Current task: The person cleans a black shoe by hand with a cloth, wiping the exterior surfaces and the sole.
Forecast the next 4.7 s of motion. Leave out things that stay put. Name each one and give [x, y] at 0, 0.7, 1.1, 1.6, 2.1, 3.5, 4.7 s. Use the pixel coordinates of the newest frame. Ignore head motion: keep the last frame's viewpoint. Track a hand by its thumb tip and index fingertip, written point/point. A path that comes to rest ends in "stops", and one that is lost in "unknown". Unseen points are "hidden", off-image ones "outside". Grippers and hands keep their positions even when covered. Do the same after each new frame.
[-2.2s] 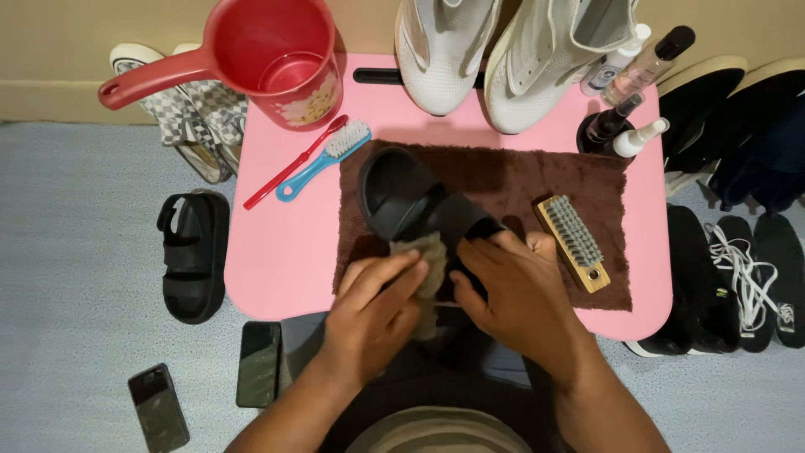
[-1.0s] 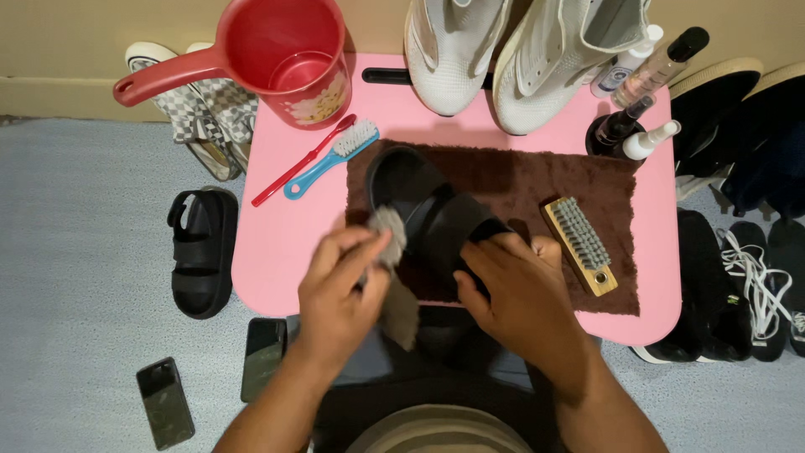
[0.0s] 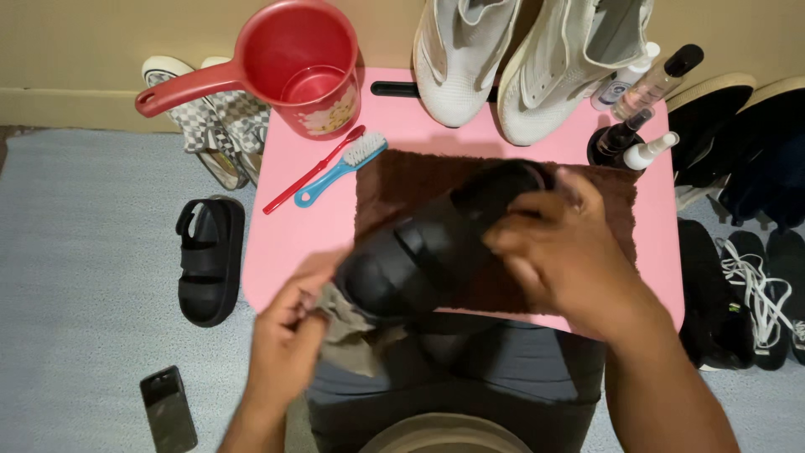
black strapped sandal: [438, 242] [459, 244] [461, 245] [465, 249] stops
grey-beige cleaning cloth: [351, 331] [388, 288] [440, 291] [439, 242] [397, 267] [418, 264] [422, 272]
left hand: [322, 313]/[337, 276] [384, 311]/[389, 288] [422, 320]/[450, 299] [423, 271]/[443, 251] [402, 230]/[415, 202] [414, 269]/[429, 264] [409, 279]/[434, 264]
right hand: [504, 258]/[486, 247] [452, 323]/[467, 281] [455, 319]/[464, 287] [441, 278]/[450, 212] [459, 261]/[462, 235] [459, 252]/[463, 228] [457, 251]/[466, 232]

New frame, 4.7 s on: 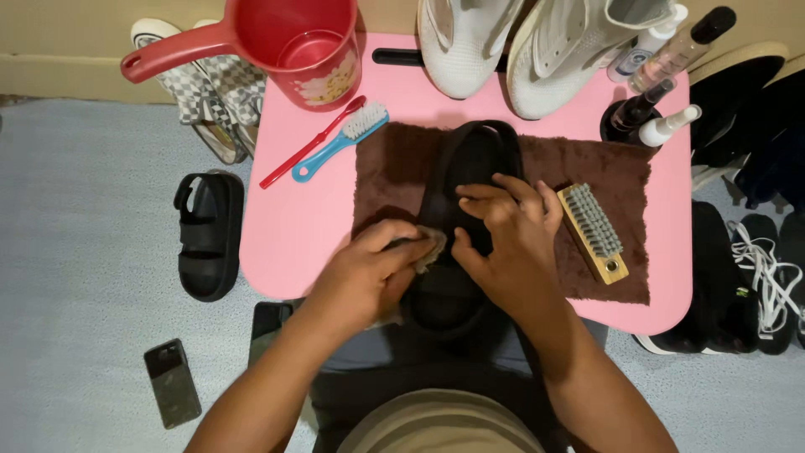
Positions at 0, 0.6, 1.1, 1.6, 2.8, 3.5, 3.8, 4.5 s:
grey-beige cleaning cloth: [423, 252] [398, 295] [407, 292] [414, 308] [458, 317] [451, 314] [438, 313] [404, 313]
left hand: [409, 258]/[436, 243] [383, 311]/[404, 284] [391, 322]/[411, 285] [395, 334]/[411, 299] [451, 337]/[465, 328] [454, 349]/[470, 341] [439, 353]/[453, 338] [397, 349]/[413, 337]
right hand: [459, 230]/[469, 210] [460, 229]/[469, 206] [457, 227]/[467, 205] [428, 281]/[443, 204] [432, 270]/[434, 204] stops

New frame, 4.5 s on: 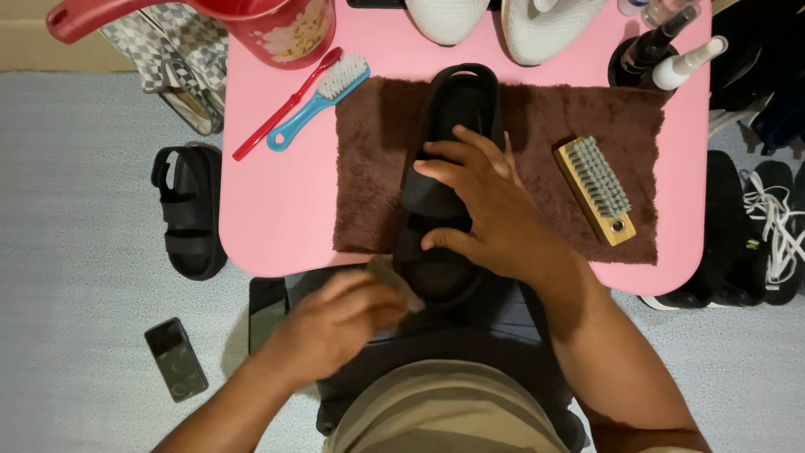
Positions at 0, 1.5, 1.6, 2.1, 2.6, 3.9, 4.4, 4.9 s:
grey-beige cleaning cloth: [395, 287] [474, 355] [498, 350] [491, 226] [511, 230] [477, 238] [501, 250] [483, 273]
left hand: [389, 324]/[406, 311] [449, 365]/[453, 358] [430, 316]/[427, 302] [445, 262]/[441, 224] stops
right hand: [422, 242]/[420, 169] [481, 366]/[473, 353] [515, 364]/[529, 336] [512, 250]/[490, 222] [520, 241]/[513, 236] [486, 272]/[474, 246] [516, 275]/[506, 251] [489, 298]/[476, 287]

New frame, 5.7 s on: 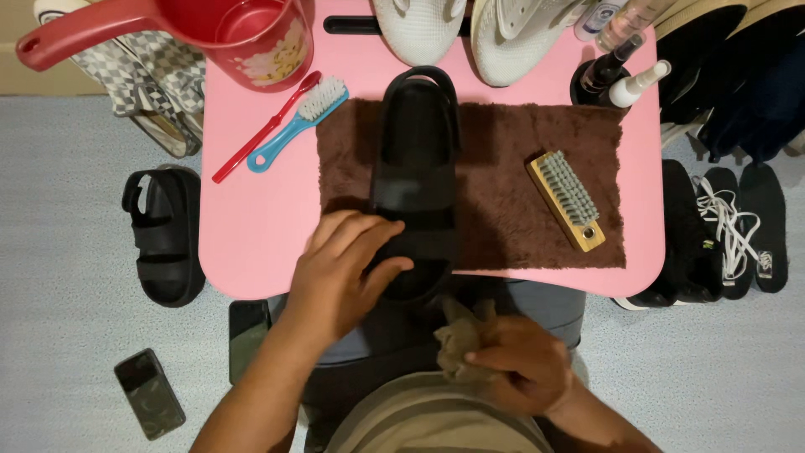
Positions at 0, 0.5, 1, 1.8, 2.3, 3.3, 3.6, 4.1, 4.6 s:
grey-beige cleaning cloth: [462, 340] [419, 336] [438, 284] [375, 286] [432, 230] [431, 253] [405, 266] [390, 269] [390, 268]
left hand: [411, 261]/[400, 224] [389, 332]/[409, 315] [440, 311]/[428, 285] [331, 292]/[355, 298] [419, 261]/[420, 227] [436, 267]/[425, 263] [426, 268]/[397, 256] [411, 270]/[392, 245] [409, 251]/[408, 244]
right hand: [487, 378]/[467, 358] [453, 363]/[441, 323] [446, 292]/[447, 285] [426, 289]/[426, 273] [424, 268]/[452, 219] [439, 278]/[458, 217] [439, 276]/[456, 215] [435, 276]/[457, 215] [435, 270]/[432, 226]

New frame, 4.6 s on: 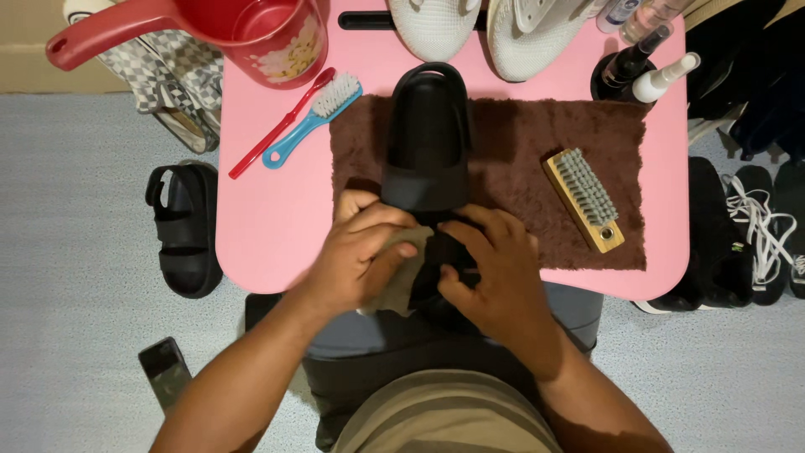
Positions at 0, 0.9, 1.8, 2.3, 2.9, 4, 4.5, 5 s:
black strapped sandal: [425, 191] [429, 193] [431, 189] [427, 187] [454, 214] [454, 235] [448, 231] [446, 231]
grey-beige cleaning cloth: [400, 267] [313, 192] [403, 224] [344, 174] [279, 219] [375, 211] [409, 228] [365, 216]
left hand: [419, 251]/[418, 243] [279, 179]/[281, 145] [467, 166]/[423, 178] [293, 109]/[291, 102] [275, 205]/[241, 202] [346, 204]/[387, 188] [396, 219]/[413, 216] [344, 167]/[364, 142]
right hand: [445, 270]/[443, 226] [428, 262]/[477, 181] [449, 264]/[467, 166] [441, 244]/[470, 163] [463, 258]/[491, 184] [468, 322]/[487, 249] stops

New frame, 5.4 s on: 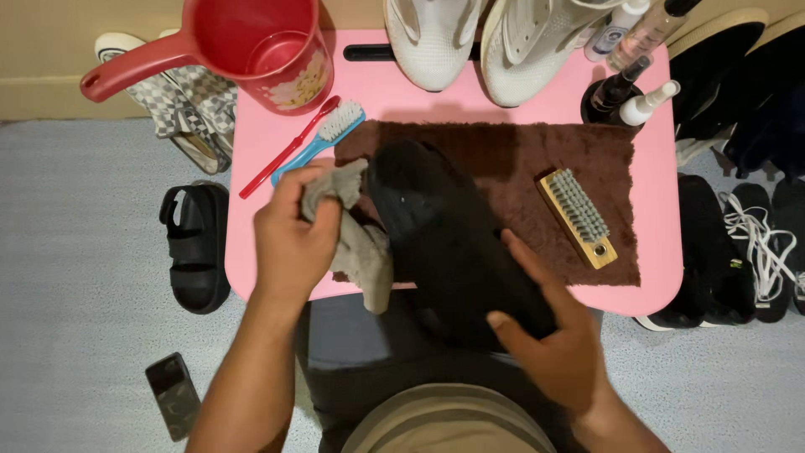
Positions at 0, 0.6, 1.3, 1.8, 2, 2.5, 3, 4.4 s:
black strapped sandal: [455, 245] [453, 259] [438, 259] stops
grey-beige cleaning cloth: [351, 233] [377, 226] [377, 220] [375, 220] [378, 224] [371, 236] [366, 243] [413, 312]
left hand: [327, 201]/[335, 178] [371, 223]/[380, 199] [374, 239]/[381, 216] [366, 241]/[377, 213] [377, 242]/[379, 216] [370, 246]/[385, 226] [367, 232]/[375, 232] [448, 349]/[469, 340]
right hand: [494, 314]/[509, 245] [497, 300]/[497, 245] [478, 306]/[481, 250] [473, 309]/[476, 254] [474, 308]/[475, 255] [478, 311]/[477, 255] [481, 307]/[483, 252] [494, 298]/[485, 250]

